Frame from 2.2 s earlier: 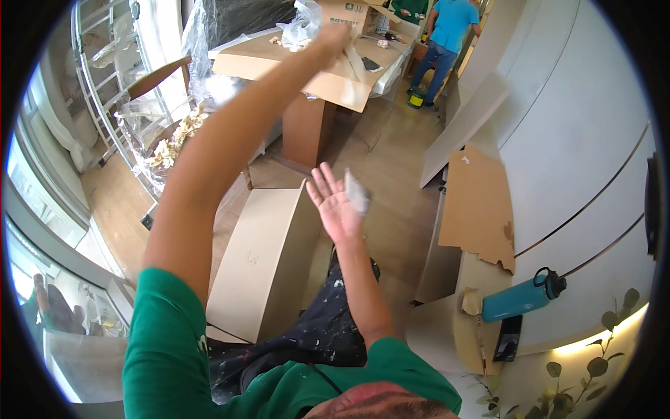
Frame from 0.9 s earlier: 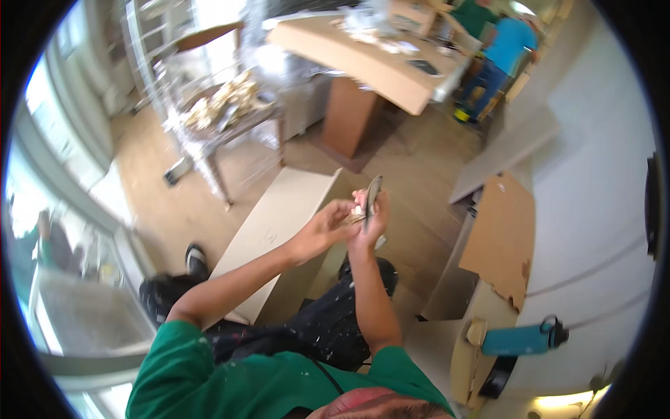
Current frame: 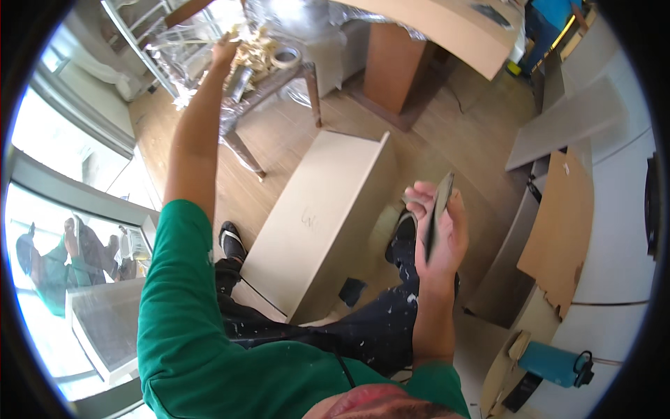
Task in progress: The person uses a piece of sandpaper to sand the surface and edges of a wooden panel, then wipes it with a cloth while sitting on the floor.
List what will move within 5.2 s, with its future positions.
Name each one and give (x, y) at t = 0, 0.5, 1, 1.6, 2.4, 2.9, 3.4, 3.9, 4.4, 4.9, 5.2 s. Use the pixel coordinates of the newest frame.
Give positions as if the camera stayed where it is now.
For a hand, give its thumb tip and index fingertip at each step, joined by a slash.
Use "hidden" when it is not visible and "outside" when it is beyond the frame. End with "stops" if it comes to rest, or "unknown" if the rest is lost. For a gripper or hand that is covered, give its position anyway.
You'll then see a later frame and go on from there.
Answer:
folded gray sandpaper: (440, 213) (451, 184) (446, 155) (320, 236) (366, 170) (379, 167) (394, 134) (385, 145) (367, 179) (366, 189) (374, 166)
strip of used masking tape: (231, 37) (223, 45) (277, 37) hidden hidden hidden hidden hidden hidden hidden hidden
left hand: (238, 40)/(229, 31) (230, 45)/(220, 49) (286, 43)/(289, 48) (306, 223)/(308, 224) (278, 205)/(272, 209) (278, 205)/(273, 210) stops
right hand: (456, 200)/(435, 192) (472, 197)/(459, 189) (468, 192)/(460, 187) (340, 218)/(336, 187) (382, 176)/(363, 169) (391, 170)/(377, 165) (407, 136)/(391, 128) (397, 147)/(383, 143) (379, 180)/(364, 178) (378, 186)/(363, 180) (383, 172)/(368, 164)

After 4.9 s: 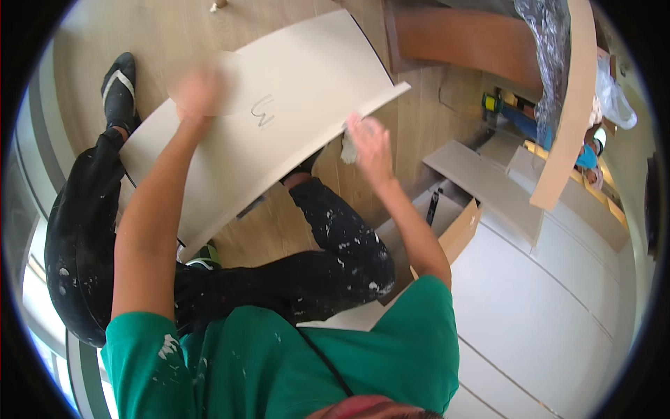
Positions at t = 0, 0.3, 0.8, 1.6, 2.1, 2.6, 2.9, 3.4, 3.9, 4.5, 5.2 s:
folded gray sandpaper: (350, 124) (375, 109) (413, 83) (331, 130) (293, 156) (253, 186) (233, 202) (188, 251) hidden hidden (439, 257)
left hand: (223, 65)/(207, 69) (221, 65)/(206, 73) (223, 66)/(208, 71) (145, 114)/(129, 115) (148, 121)/(140, 125) (151, 118)/(143, 120) (151, 118)/(142, 119) (149, 117)/(141, 120) (149, 120)/(141, 122) (147, 118)/(140, 122) (234, 199)/(231, 172)
right hand: (365, 133)/(355, 113) (380, 122)/(373, 101) (419, 100)/(415, 79) (337, 147)/(332, 125) (290, 179)/(284, 158) (219, 245)/(199, 233) (239, 223)/(221, 207) (214, 247)/(196, 236) (231, 226)/(212, 216) (231, 223)/(213, 211) (428, 261)/(456, 246)

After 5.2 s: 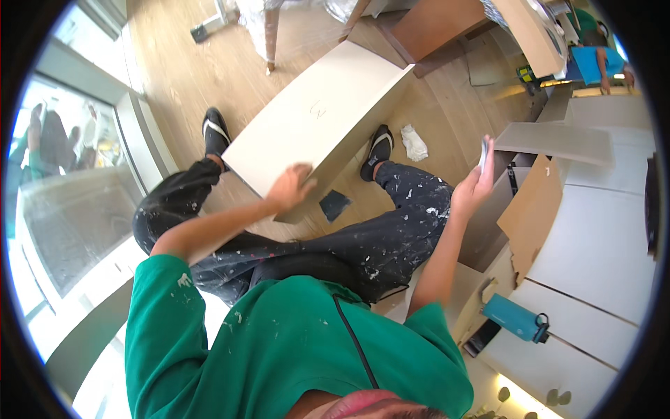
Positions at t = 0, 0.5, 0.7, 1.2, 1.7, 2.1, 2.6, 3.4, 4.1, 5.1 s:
folded gray sandpaper: (484, 157) (473, 168) (472, 171) (473, 170) (474, 171) (475, 170) (478, 174) (333, 175) (289, 191) (375, 110)
left hand: (310, 182)/(305, 164) (275, 209)/(265, 208) (277, 206)/(265, 205) (313, 158)/(307, 156) (298, 178)/(291, 174) (283, 201)/(276, 196) (273, 221)/(264, 214) (227, 104)/(218, 95) (181, 107)/(172, 104) (214, 107)/(204, 91)
right hand: (478, 167)/(490, 138) (469, 176)/(484, 159) (468, 178)/(481, 162) (468, 178)/(481, 162) (470, 180)/(482, 163) (471, 178)/(483, 163) (476, 180)/(488, 162) (341, 171)/(325, 166) (291, 194)/(281, 200) (384, 101)/(373, 104)

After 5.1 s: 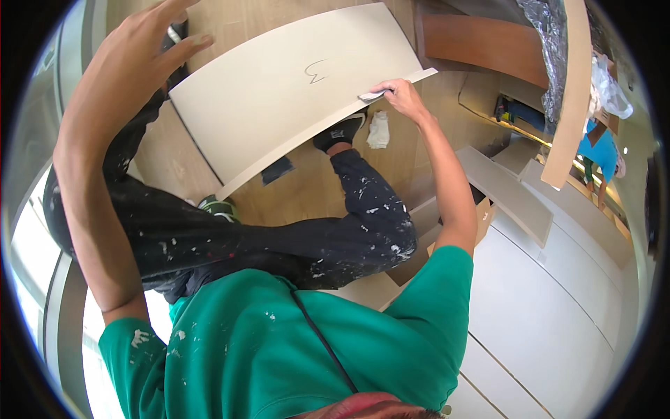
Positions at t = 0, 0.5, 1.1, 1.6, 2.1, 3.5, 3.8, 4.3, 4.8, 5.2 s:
folded gray sandpaper: (373, 95) (453, 77) (427, 256) (385, 262) (387, 274) (387, 81) (348, 94) (401, 77) (362, 95) (406, 76)
left hand: (200, 36)/outside (217, 61)/(213, 21) (260, 166)/(284, 143) (368, 89)/(391, 78) (389, 79)/(411, 69) (297, 88)/(303, 66) stops
right hand: (388, 92)/(374, 88) (460, 84)/(456, 75) (424, 257)/(432, 246) (386, 267)/(394, 258) (384, 277)/(392, 265) (383, 97)/(386, 78) (360, 105)/(358, 89) (385, 94)/(389, 78) (371, 105)/(368, 89) (392, 90)/(399, 75)

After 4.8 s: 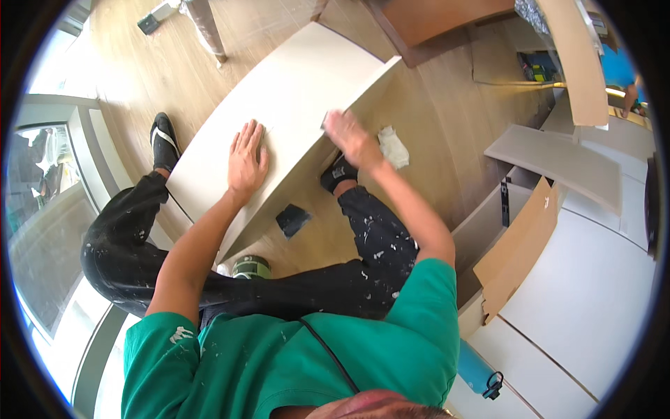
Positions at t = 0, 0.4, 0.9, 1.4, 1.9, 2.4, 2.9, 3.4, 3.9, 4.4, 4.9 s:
folded gray sandpaper: (329, 125) (369, 82) (377, 67) (411, 53) (347, 100) (340, 105) (329, 120) (359, 93) (230, 255) (256, 189) (265, 192)
right hand: (345, 130)/(332, 116) (362, 103)/(360, 85) (371, 91)/(371, 71) (411, 70)/(409, 44) (355, 122)/(352, 95) (341, 130)/(346, 104) (340, 123)/(337, 99) (363, 106)/(359, 82) (251, 257)/(231, 248) (267, 198)/(272, 165) (278, 205)/(267, 177)

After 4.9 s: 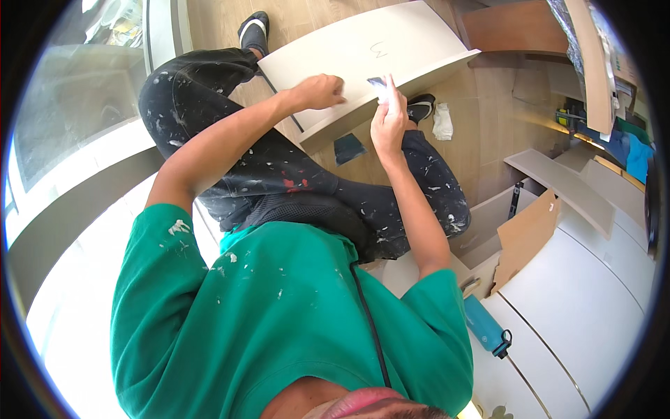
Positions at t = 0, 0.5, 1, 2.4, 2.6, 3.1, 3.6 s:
folded gray sandpaper: (382, 90) (329, 122) (307, 139) (328, 115) (321, 119) (312, 125) (357, 99)
left hand: (345, 107)/(336, 100) (299, 79)/(279, 58) (298, 80)/(278, 59) (306, 81)/(286, 60) (306, 81)/(287, 60) (303, 81)/(284, 59) (302, 82)/(281, 61)
right hand: (387, 105)/(392, 79) (341, 138)/(329, 120) (330, 142)/(317, 123) (348, 129)/(333, 110) (345, 131)/(332, 113) (336, 133)/(322, 116) (362, 120)/(352, 101)

